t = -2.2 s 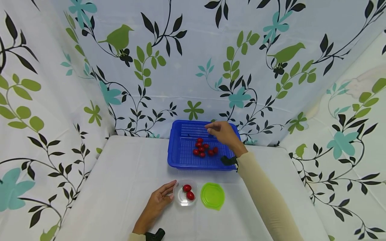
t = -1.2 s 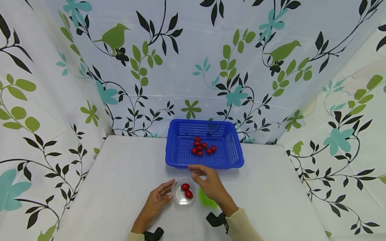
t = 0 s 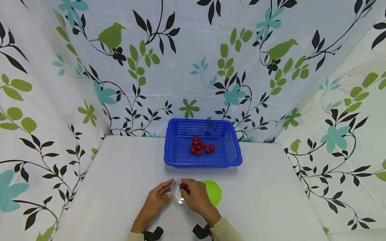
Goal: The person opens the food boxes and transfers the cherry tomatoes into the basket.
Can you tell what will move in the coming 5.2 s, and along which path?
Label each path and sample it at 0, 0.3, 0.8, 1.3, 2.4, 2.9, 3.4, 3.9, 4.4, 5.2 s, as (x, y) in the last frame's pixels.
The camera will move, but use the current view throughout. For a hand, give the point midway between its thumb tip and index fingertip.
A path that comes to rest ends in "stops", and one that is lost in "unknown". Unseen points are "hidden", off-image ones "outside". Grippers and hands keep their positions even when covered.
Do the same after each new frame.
red cherry tomato: (183, 187) (179, 190) (177, 194) (177, 193) (181, 186) (184, 179) (190, 167) (195, 156) (200, 149) (204, 141)
right hand: (178, 185) (177, 187) (175, 192) (173, 193) (179, 184) (182, 178) (188, 166) (194, 155) (199, 148) (203, 140)

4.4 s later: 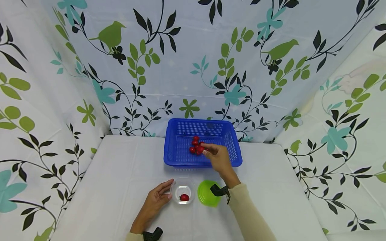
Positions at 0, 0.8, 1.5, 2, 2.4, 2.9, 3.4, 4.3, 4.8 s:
red cherry tomato: (200, 149) (204, 141) (204, 141) (203, 142) (202, 144) (203, 144) stops
right hand: (199, 148) (203, 140) (202, 139) (201, 140) (201, 142) (201, 144) (203, 144) (195, 142) (186, 167)

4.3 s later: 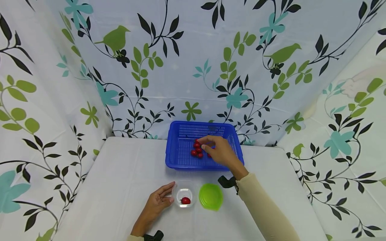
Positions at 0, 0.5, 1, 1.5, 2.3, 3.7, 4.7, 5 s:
red cherry tomato with stem: (186, 201) (186, 201) (186, 201) (186, 201) (181, 200) (178, 196) (185, 185) (188, 177)
right hand: (197, 144) (188, 169) (183, 181) (179, 189) (176, 197) (173, 196) (182, 183) (186, 176)

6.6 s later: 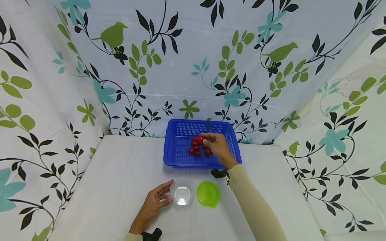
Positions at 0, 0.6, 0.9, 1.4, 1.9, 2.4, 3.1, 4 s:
red cherry tomato with stem: (201, 139) (201, 140) (202, 142) (203, 144) (203, 148) stops
right hand: (199, 138) (200, 138) (200, 141) (202, 144) (201, 146) (201, 148) (202, 147) (199, 144)

